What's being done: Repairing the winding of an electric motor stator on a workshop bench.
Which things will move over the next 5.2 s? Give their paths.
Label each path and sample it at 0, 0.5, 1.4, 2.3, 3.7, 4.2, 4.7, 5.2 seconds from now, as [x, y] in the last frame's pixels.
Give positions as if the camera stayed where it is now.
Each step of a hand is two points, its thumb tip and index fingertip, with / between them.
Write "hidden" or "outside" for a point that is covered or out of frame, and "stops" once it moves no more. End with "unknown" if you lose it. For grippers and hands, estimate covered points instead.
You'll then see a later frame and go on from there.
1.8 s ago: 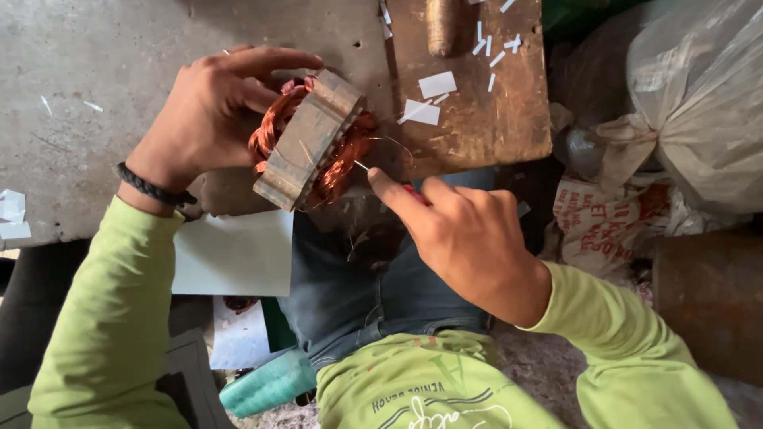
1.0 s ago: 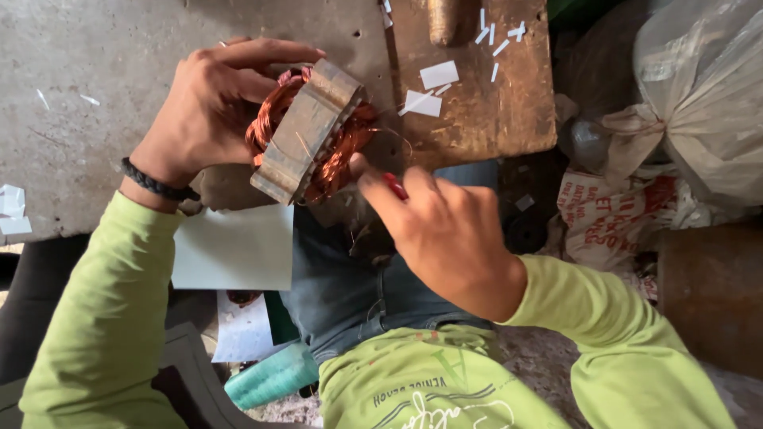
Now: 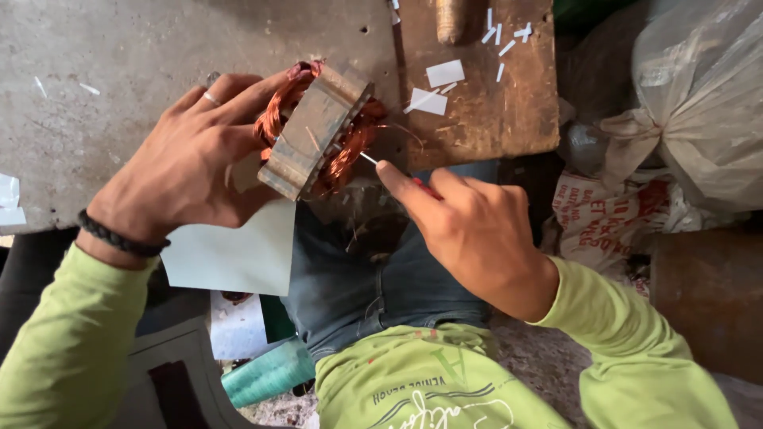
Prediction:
motor stator with copper windings: [317, 131] [317, 132] [313, 124] [308, 124] [311, 125] [308, 125] stops
red-handled screwdriver: [422, 187] [490, 61] [464, 83] stops
small white insulation paper piece: [428, 101] [428, 101] [428, 101] [442, 153] hidden hidden hidden hidden
left hand: [283, 196]/[291, 140] [323, 199]/[304, 113] [325, 193]/[295, 127] [321, 191]/[297, 129] [321, 196]/[297, 130] [322, 190]/[300, 132] stops
right hand: [415, 198]/[384, 166] [468, 94]/[467, 65] [379, 160]/[367, 139] [444, 165]/[448, 150] [361, 153]/[361, 142] [357, 154]/[360, 146] [352, 149]/[357, 140] [348, 140]/[360, 141]

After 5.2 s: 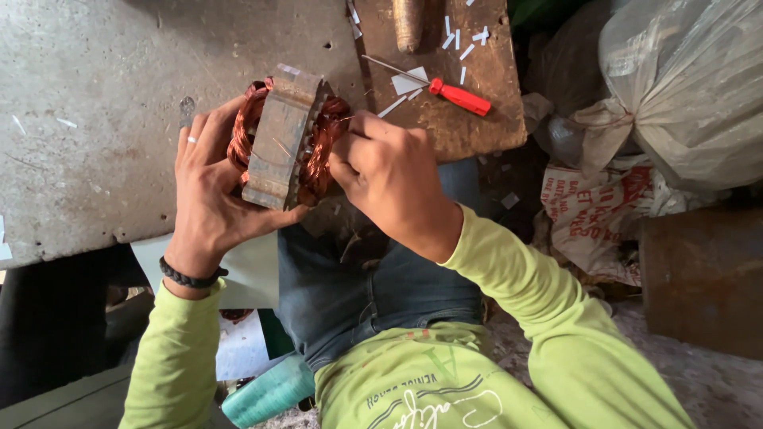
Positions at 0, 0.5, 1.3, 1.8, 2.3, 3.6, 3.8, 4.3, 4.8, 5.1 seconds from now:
motor stator with copper windings: [285, 138] [286, 139] [288, 145] [287, 145] [291, 143] [288, 139] [287, 145] [279, 142] [297, 132] [300, 130]
left hand: [305, 201]/[284, 146] [301, 211]/[280, 156] [300, 213]/[277, 160] [301, 212]/[279, 153] [322, 210]/[206, 104] [304, 158]/[254, 90] [304, 161]/[255, 96] [319, 117]/[259, 53] [337, 109]/[284, 62] [337, 105]/[283, 59]
right hand: [328, 152]/[340, 152] [338, 160]/[332, 149] [333, 168]/[337, 158] [341, 162]/[345, 154] [341, 163]/[345, 152] [365, 186]/[330, 164] [359, 186]/[327, 170] [335, 193]/[317, 178] [340, 199]/[326, 181] [334, 209]/[325, 176]

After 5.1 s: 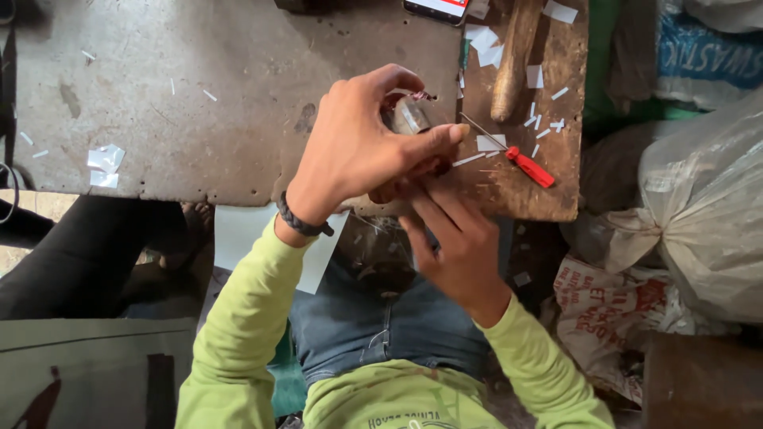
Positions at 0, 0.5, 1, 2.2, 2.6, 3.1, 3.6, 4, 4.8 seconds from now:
motor stator with copper windings: [408, 145] [409, 147] [408, 136] [396, 132] [419, 148] [422, 137] stops
left hand: [452, 134]/[412, 88] [458, 139]/[415, 96] [446, 118]/[406, 87] [436, 104]/[404, 95] [459, 147]/[419, 107] [469, 128]/[426, 105] [463, 146]/[428, 104] [466, 146]/[429, 110] [468, 137]/[419, 107]
right hand: [404, 219]/[409, 189] [382, 217]/[388, 187] [404, 199]/[401, 185] [415, 190]/[403, 181] [413, 197]/[412, 189] [428, 188]/[418, 187] [432, 195]/[414, 188] [427, 194]/[416, 187] [419, 191]/[407, 184]

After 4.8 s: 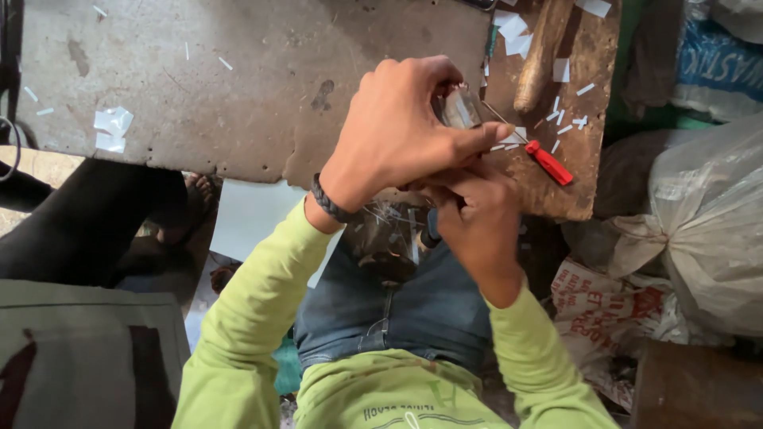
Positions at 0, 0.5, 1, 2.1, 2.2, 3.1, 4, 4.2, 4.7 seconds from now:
motor stator with copper windings: [451, 131] [442, 136] [437, 148] [425, 129] [425, 128] [416, 147] [433, 154] [434, 132] [430, 123]
left hand: [501, 132]/[450, 98] [488, 145]/[453, 89] [469, 194]/[482, 101] [431, 81]/[427, 72] [432, 75]/[427, 69] [410, 109]/[402, 98] [424, 239]/[390, 177] [443, 223]/[404, 169] [457, 226]/[408, 163]
right hand: [439, 184]/[429, 175] [448, 182]/[431, 177] [523, 174]/[531, 133] [427, 183]/[418, 169] [429, 179]/[415, 169] [501, 167]/[495, 127] [430, 213]/[437, 168] [448, 199]/[450, 132] [431, 200]/[455, 137]

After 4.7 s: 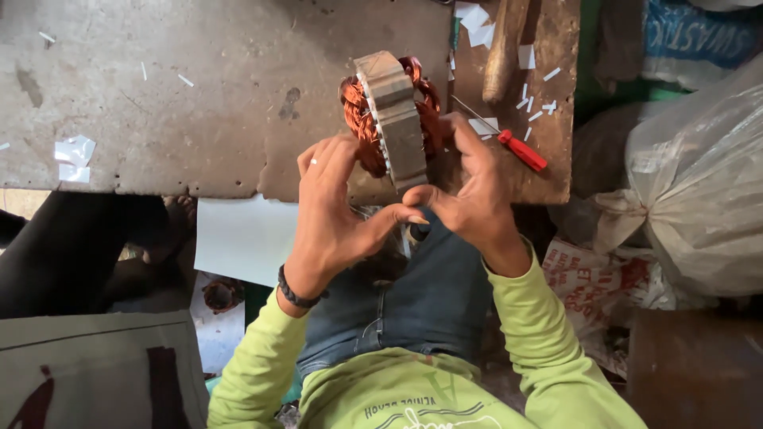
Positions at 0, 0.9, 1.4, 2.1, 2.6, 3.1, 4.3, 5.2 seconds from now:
motor stator with copper windings: [391, 119] [374, 109] [349, 131] [351, 123] [374, 138] [378, 135] [375, 128] [370, 127]
red-handled screwdriver: hidden hidden [575, 115] [549, 92] [530, 75] stops
wooden stick mallet: [504, 49] [504, 49] [504, 49] [509, 15] [422, 318] [443, 262] [415, 222] [424, 236]
left hand: [428, 219]/[373, 162] [412, 81]/[410, 55] [318, 129]/[289, 61] [338, 197]/[340, 61] [420, 164]/[366, 77] [422, 144]/[374, 83] [422, 140]/[348, 61] [387, 196]/[327, 68]
right hand: [399, 196]/[418, 131] [436, 172]/[467, 110] [573, 130]/[580, 123] [494, 52]/[537, 3] [412, 275]/[416, 272] [429, 283]/[443, 229] [432, 285]/[452, 245] [416, 282]/[433, 234]

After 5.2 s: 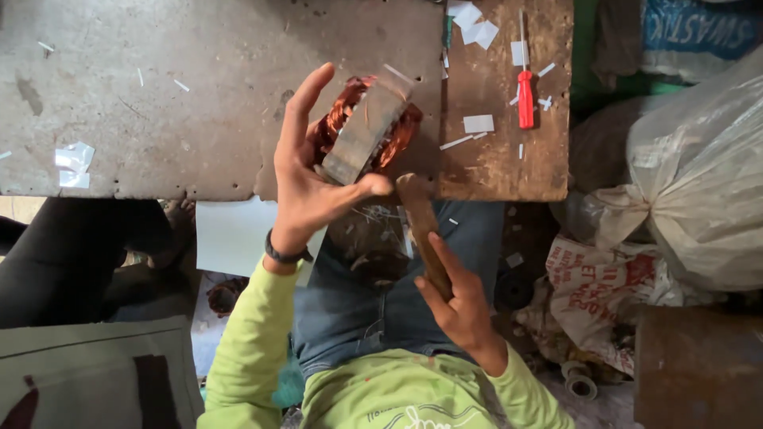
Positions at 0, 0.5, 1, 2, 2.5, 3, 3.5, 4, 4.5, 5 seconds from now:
motor stator with copper windings: [367, 129] [362, 134] [372, 122] [374, 110] [379, 110] [376, 108] [387, 96] [378, 102] [383, 102] [384, 107]
wooden stick mallet: [424, 236] [413, 244] [474, 259] [614, 358] [415, 209] [402, 211] [446, 227] [557, 274] [407, 211] [421, 218]
left hand: [385, 197]/[324, 72] [403, 142]/[328, 56] [415, 129]/[344, 53] [410, 118]/[337, 48] [422, 115]/[344, 38] [423, 104]/[345, 28] [419, 102]/[346, 28] [414, 103]/[349, 33] [422, 97]/[356, 31] [430, 108]/[358, 36]
right hand: [419, 281]/[435, 234] [423, 290]/[432, 246] [396, 275]/[411, 229] [423, 281]/[432, 243] [418, 262]/[430, 222] [418, 270]/[431, 235] [442, 283]/[458, 232] [406, 271]/[412, 233] [403, 259]/[418, 216] [418, 275]/[431, 227]

